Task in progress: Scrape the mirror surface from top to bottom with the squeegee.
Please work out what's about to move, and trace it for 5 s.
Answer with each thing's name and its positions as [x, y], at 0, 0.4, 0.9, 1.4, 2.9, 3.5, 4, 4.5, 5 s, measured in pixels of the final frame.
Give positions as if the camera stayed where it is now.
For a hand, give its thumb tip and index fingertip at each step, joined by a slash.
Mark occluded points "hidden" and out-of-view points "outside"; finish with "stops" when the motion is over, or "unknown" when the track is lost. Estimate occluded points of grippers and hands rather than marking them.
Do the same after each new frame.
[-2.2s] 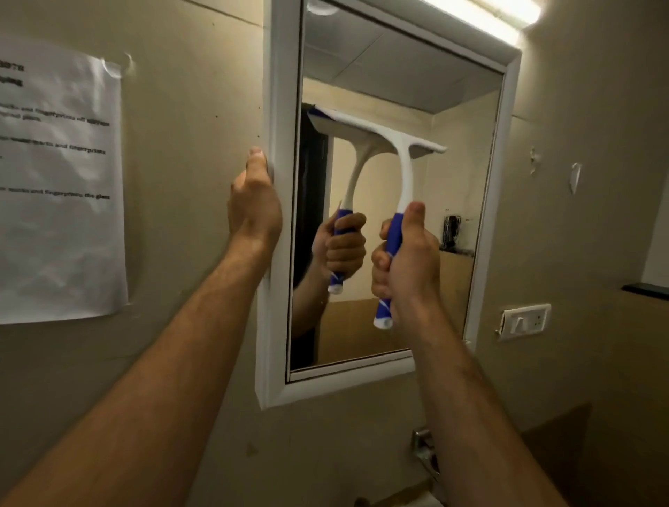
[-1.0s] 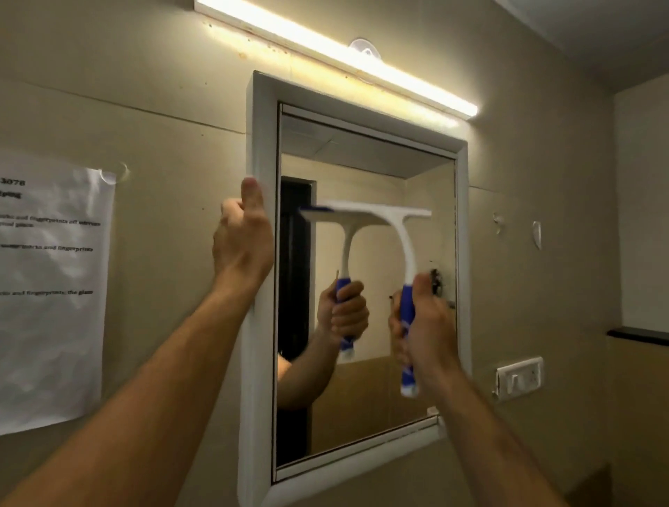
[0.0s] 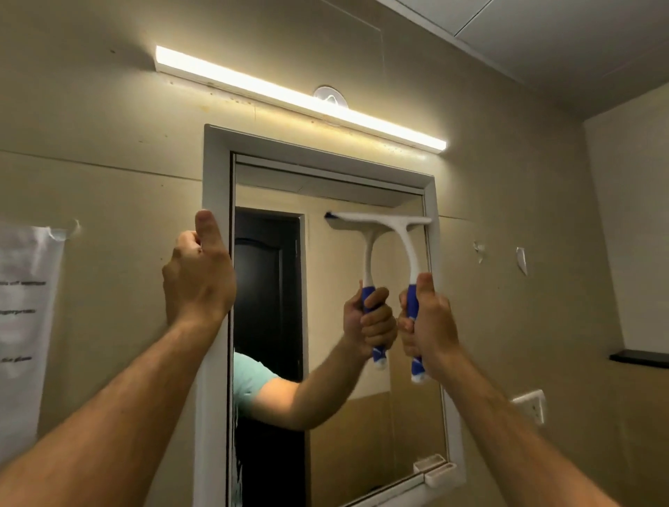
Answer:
white and blue squeegee: [414, 267] [417, 263] [423, 363] [422, 360] [432, 405] [438, 436] [440, 473] [442, 427] [450, 427]
left hand: [196, 209]/[210, 243] [198, 209]/[214, 244] [199, 214]/[211, 248] [201, 220]/[211, 245] [200, 239]/[210, 275] [202, 287]/[216, 314] [202, 300]/[213, 320] [194, 365]/[213, 390] [192, 369]/[211, 396]
right hand: [426, 264]/[401, 302] [429, 264]/[406, 292] [435, 371]/[414, 405] [431, 370]/[410, 402] [447, 422]/[418, 449] [457, 455]/[427, 485] [458, 502]/outside [456, 464]/[427, 482] [467, 465]/[441, 490]

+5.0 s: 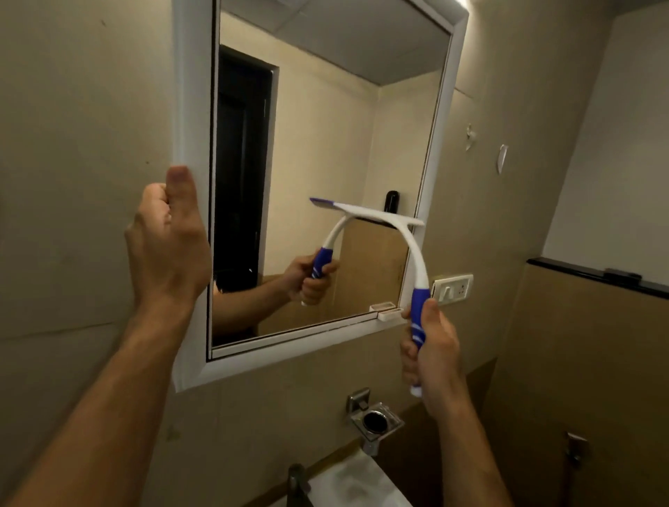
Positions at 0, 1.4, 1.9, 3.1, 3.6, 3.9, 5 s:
white and blue squeegee: [420, 272] [400, 302] [412, 281] [431, 150] [437, 130] [418, 220] [399, 369]
left hand: [169, 166]/[189, 208] [166, 167]/[191, 209] [165, 166]/[192, 202] [358, 192]/[357, 201] [358, 177]/[358, 185] [338, 237]/[335, 246] [162, 167]/[187, 186]
right hand: [429, 299]/[399, 317] [410, 330]/[378, 346] [420, 310]/[391, 330] [440, 174]/[410, 196] [444, 153]/[416, 177] [425, 242]/[398, 263] [409, 387]/[385, 409]

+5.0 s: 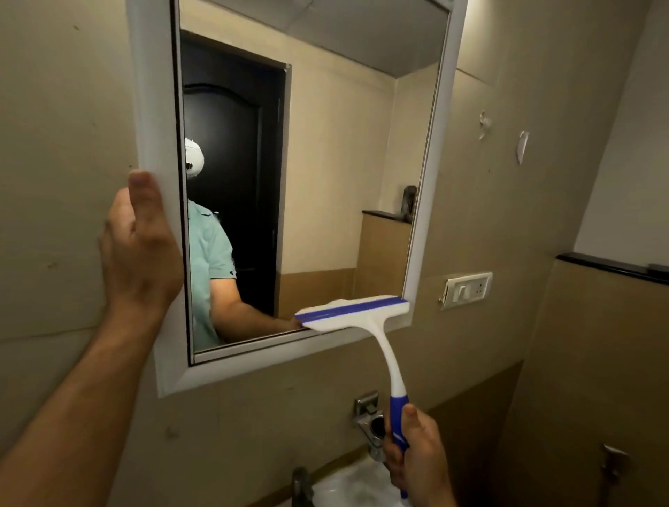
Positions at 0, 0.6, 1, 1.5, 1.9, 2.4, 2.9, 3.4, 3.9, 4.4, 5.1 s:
white and blue squeegee: [395, 376] [381, 359] [310, 318] [307, 293] [302, 403] [305, 406] [307, 244] [301, 241] [316, 108] [325, 174] [322, 50]
left hand: [124, 170]/[163, 189] [124, 173]/[137, 173] [129, 171]/[143, 171] [129, 173]/[143, 170] [129, 172]/[146, 170] [130, 172]/[163, 177] [130, 170]/[153, 171] [133, 166]/[142, 162] [105, 22]/[123, 40] [105, 14]/[120, 37] [110, 15]/[130, 36]
right hand: [404, 396]/[381, 418] [390, 384]/[360, 403] [312, 352]/[285, 364] [313, 337]/[284, 342] [309, 455]/[286, 442] [296, 424]/[284, 439] [308, 275]/[282, 293] [302, 275]/[272, 291] [321, 138]/[287, 151] [329, 207]/[297, 221] [330, 85]/[298, 99]

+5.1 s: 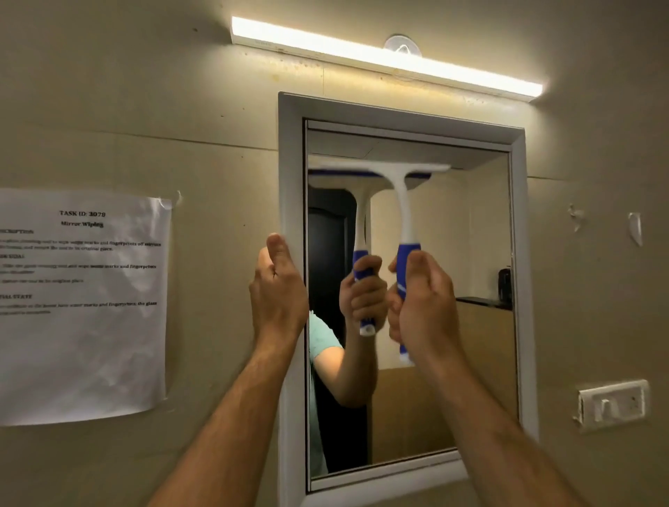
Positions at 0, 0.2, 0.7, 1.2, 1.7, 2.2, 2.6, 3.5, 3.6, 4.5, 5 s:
white and blue squeegee: [407, 228] [397, 193] [402, 305] [414, 369] [407, 388] [413, 380] [419, 465] [478, 373] [512, 294] [509, 228] [513, 367]
left hand: [272, 234]/[277, 232] [273, 234]/[274, 230] [269, 236]/[269, 232] [266, 238]/[269, 236] [272, 322]/[275, 310] [270, 385]/[276, 378] [264, 389]/[291, 378] [268, 332]/[270, 326] [271, 297]/[274, 303] [420, 259]/[466, 265] [274, 332]/[282, 342]
right hand: [415, 249]/[391, 263] [399, 212]/[369, 231] [413, 332]/[388, 340] [424, 401]/[396, 393] [415, 423]/[388, 425] [416, 408]/[394, 425] [429, 503]/outside [488, 402]/[459, 417] [526, 304]/[491, 331] [523, 238]/[499, 266] [526, 387]/[506, 414]

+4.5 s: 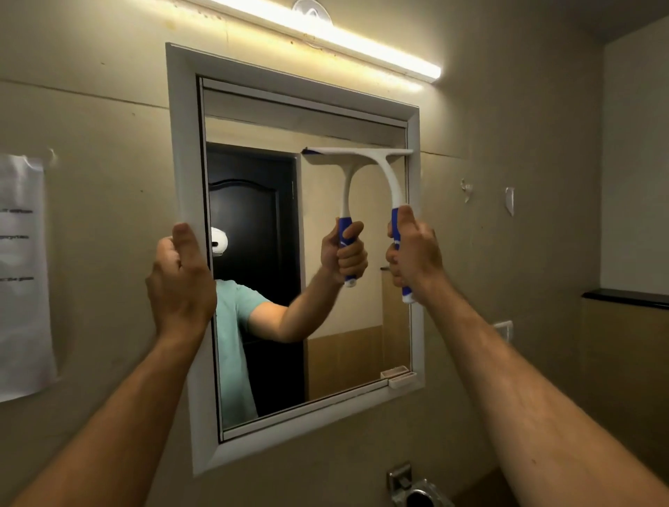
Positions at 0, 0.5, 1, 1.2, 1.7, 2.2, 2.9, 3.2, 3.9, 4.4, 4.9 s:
white and blue squeegee: [396, 194] [397, 313] [405, 402] [404, 419] [370, 330] [309, 372] [301, 387] [309, 371] [314, 391] [314, 471] [321, 492]
left hand: [320, 223]/[353, 226] [173, 297]/[187, 308] [181, 316]/[195, 324] [182, 318]/[197, 329] [176, 323]/[193, 323] [177, 339]/[197, 315] [178, 336]/[208, 333] [181, 343]/[207, 325] [170, 323]/[202, 339] [174, 344]/[188, 338] [169, 443]/[176, 421]
right hand: [406, 204]/[389, 229] [406, 328]/[391, 351] [412, 419]/[397, 440] [413, 441]/[398, 466] [374, 344]/[353, 367] [311, 400]/[294, 415] [304, 417]/[288, 438] [313, 405]/[298, 422] [318, 420]/[305, 447] [317, 505]/outside outside

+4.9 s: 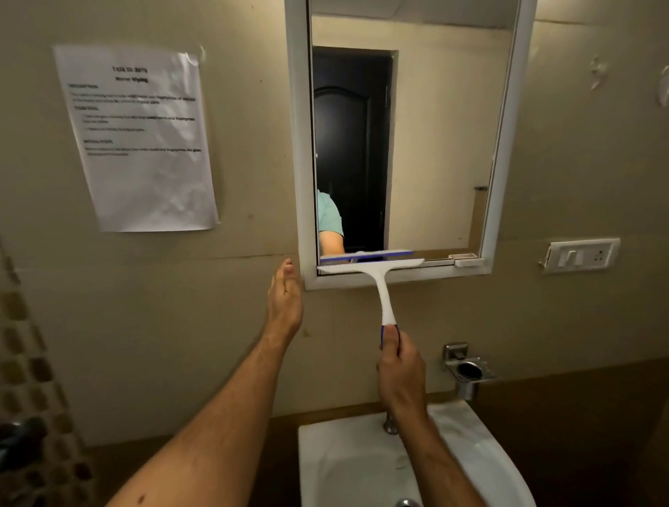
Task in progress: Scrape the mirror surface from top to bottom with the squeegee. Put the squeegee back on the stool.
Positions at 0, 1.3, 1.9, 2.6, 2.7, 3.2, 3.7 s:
white and blue squeegee: [387, 309] outside outside outside outside stops
left hand: [288, 265]/[290, 259] outside outside outside outside stops
right hand: [389, 325]/[378, 346] outside outside outside outside outside outside

